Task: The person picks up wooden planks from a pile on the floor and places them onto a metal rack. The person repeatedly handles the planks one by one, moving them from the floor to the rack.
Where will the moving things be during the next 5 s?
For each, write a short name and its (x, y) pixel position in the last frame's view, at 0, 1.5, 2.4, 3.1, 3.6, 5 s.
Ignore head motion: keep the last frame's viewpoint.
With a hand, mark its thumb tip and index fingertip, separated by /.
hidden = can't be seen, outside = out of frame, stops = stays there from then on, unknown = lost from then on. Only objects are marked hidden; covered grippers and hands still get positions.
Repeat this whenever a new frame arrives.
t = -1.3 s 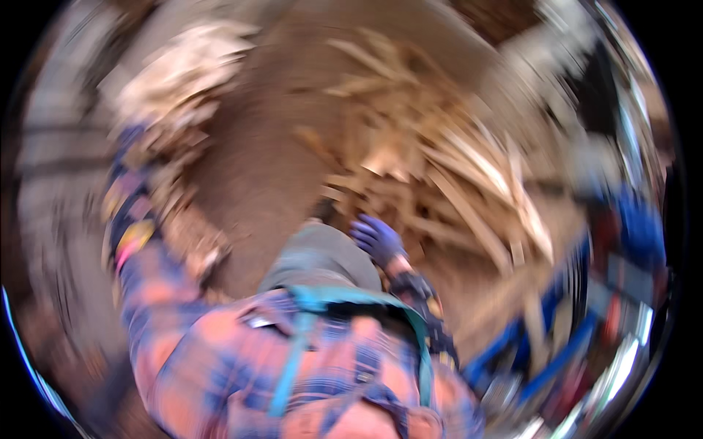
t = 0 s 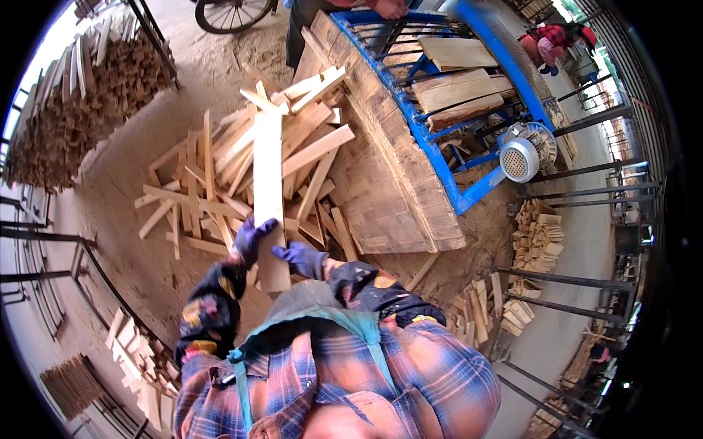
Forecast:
pale wooden planks: (269, 192) (228, 218) (238, 370) (232, 434) hidden hidden
left hand: (272, 222)/(273, 219) (232, 239)/(236, 233) (233, 382)/(234, 373) (239, 373)/(241, 375) (251, 339)/(252, 337) (258, 328)/(261, 325)
right hand: (275, 245)/(271, 246) (245, 271)/(241, 281) (245, 381)/(254, 361) (260, 318)/(265, 310) (272, 326)/(277, 318) (326, 310)/(329, 310)

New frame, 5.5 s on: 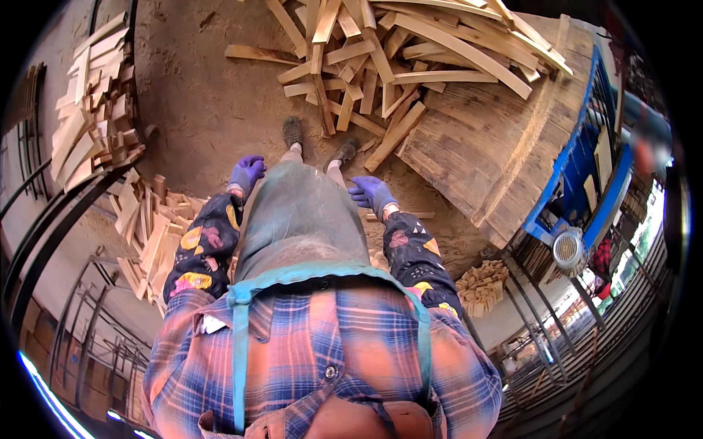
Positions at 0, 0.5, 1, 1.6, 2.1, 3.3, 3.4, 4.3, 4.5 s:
bark-edged wooden plank: (395, 136) (395, 136) (393, 134) (385, 135) (377, 142) (595, 119) (601, 117) (610, 85) (610, 85)
left hand: (260, 161)/(262, 158) (288, 182)/(286, 178) (282, 172)/(280, 164) (283, 174)/(282, 168) (280, 176)/(279, 169) (525, 121)/(518, 106) (520, 117)/(514, 106) (388, 104)/(386, 104) (335, 97)/(336, 99)
right hand: (357, 178)/(354, 181) (393, 147)/(397, 145) (413, 115)/(422, 107) (388, 147)/(399, 146) (386, 128)/(393, 127) (532, 129)/(519, 115) (548, 122)/(536, 107) (436, 156)/(427, 153) (448, 153)/(439, 150)

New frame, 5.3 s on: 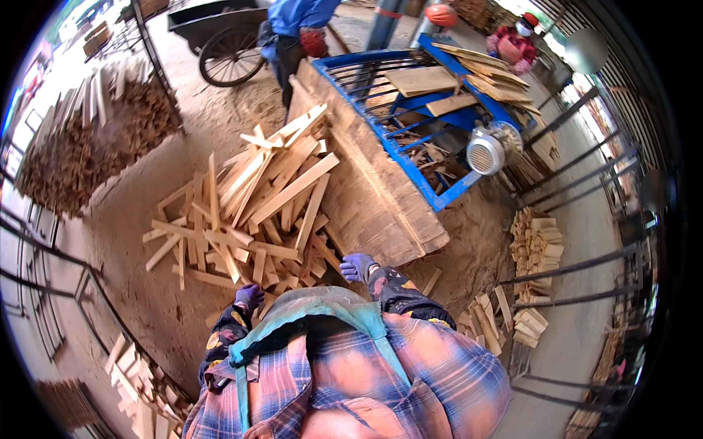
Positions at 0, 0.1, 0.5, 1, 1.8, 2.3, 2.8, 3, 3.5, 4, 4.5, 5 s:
pale wooden plank: (422, 81) (422, 81) (422, 81) (422, 81) (422, 81) (362, 90) (325, 154) (313, 196) (309, 150) (311, 156) (243, 201) (168, 358)
tan wooden plank: (451, 104) (451, 104) (451, 104) (451, 104) (451, 104) (451, 104) (451, 104) (451, 104) (451, 104) (451, 104) (394, 129) (311, 170)
left hand: (256, 288)/(258, 289) (278, 289)/(276, 287) (276, 284)/(273, 284) (276, 289)/(274, 290) (270, 291)/(272, 291) (279, 331)/(275, 326) (288, 225)/(287, 209) (303, 233)/(303, 232) (312, 211)/(317, 214) (303, 220)/(305, 225) (281, 245)/(279, 250) (213, 341)/(217, 344)
right hand: (346, 255)/(341, 259) (373, 257)/(363, 259) (369, 244)/(362, 245) (355, 250)/(349, 252) (356, 184)/(348, 187) (331, 112)/(330, 115) (297, 214)/(286, 218) (307, 234)/(298, 242) (314, 221)/(306, 227) (379, 171)/(369, 175) (387, 132)/(372, 141) (300, 184)/(292, 189)

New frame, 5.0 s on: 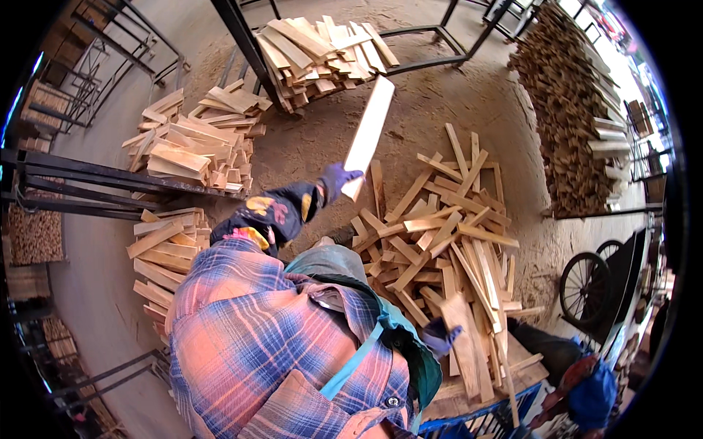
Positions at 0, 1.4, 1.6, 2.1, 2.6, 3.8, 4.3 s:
pair of pale wooden planks: hidden outside outside outside outside (413, 256) (402, 260)
wide rough wooden plank: hidden hidden hidden outside outside outside (465, 436)
left hand: (359, 172)/(353, 172) (364, 230)/(366, 234) (403, 314)/(409, 313) (446, 398)/(468, 407) (445, 413)/(462, 417) (376, 247)/(379, 235) (372, 252)/(367, 247)
right hand: (456, 329)/(456, 322) (421, 340)/(418, 325) (416, 416)/(419, 396) (438, 417)/(441, 405) (446, 391)/(452, 381) (446, 428)/(448, 414) (464, 419)/(468, 400)

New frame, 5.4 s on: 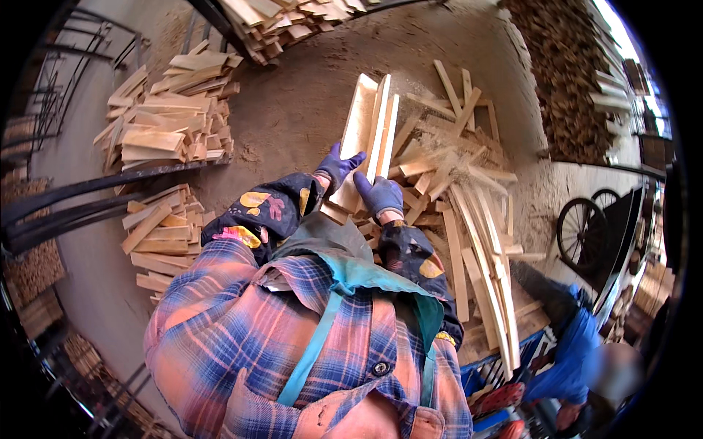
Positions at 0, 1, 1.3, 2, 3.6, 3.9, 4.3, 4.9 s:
pair of pale wooden planks: (356, 137) (186, 102) hidden hidden hidden hidden hidden hidden
wide rough wooden plank: (382, 134) outside hidden hidden hidden hidden hidden hidden
light wooden plank: hidden hidden hidden (489, 388) (480, 286) (476, 301) (465, 287) (471, 295)
left hand: (364, 155)/(347, 145) (203, 105)/(200, 108) (198, 91)/(203, 93) (407, 218)/(406, 216) (413, 273)/(418, 279) (406, 282)/(415, 285) (411, 278)/(408, 276) (410, 268)/(409, 267)
right hand: (358, 177)/(375, 185) (284, 27)/(287, 19) (372, 155)/(372, 155) (433, 342)/(435, 331) (440, 276)/(438, 262) (437, 297)/(435, 285) (430, 320)/(432, 310) (455, 347)/(460, 339)

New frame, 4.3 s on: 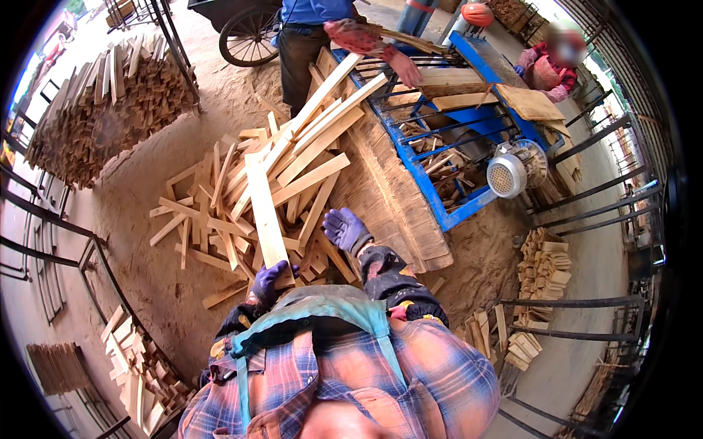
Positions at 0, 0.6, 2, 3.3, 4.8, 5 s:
light wooden plank: (267, 217) (262, 217) (262, 123) (281, 191) (201, 315) (156, 352)
narrow wooden plank: (466, 100) (466, 100) (289, 133) hidden hidden hidden
broad pale wooden plank: hidden hidden (409, 66) (409, 66) (200, 297) (151, 327)
left hand: (284, 267)/(289, 266) (278, 269)/(282, 266) (249, 200)/(247, 187) (285, 221)/(276, 214) (223, 322)/(213, 318) (176, 353)/(168, 363)
right hand: (345, 208)/(334, 211) (373, 161)/(361, 161) (278, 210)/(275, 211) (381, 148)/(366, 155) (221, 299)/(225, 303) (168, 334)/(175, 335)

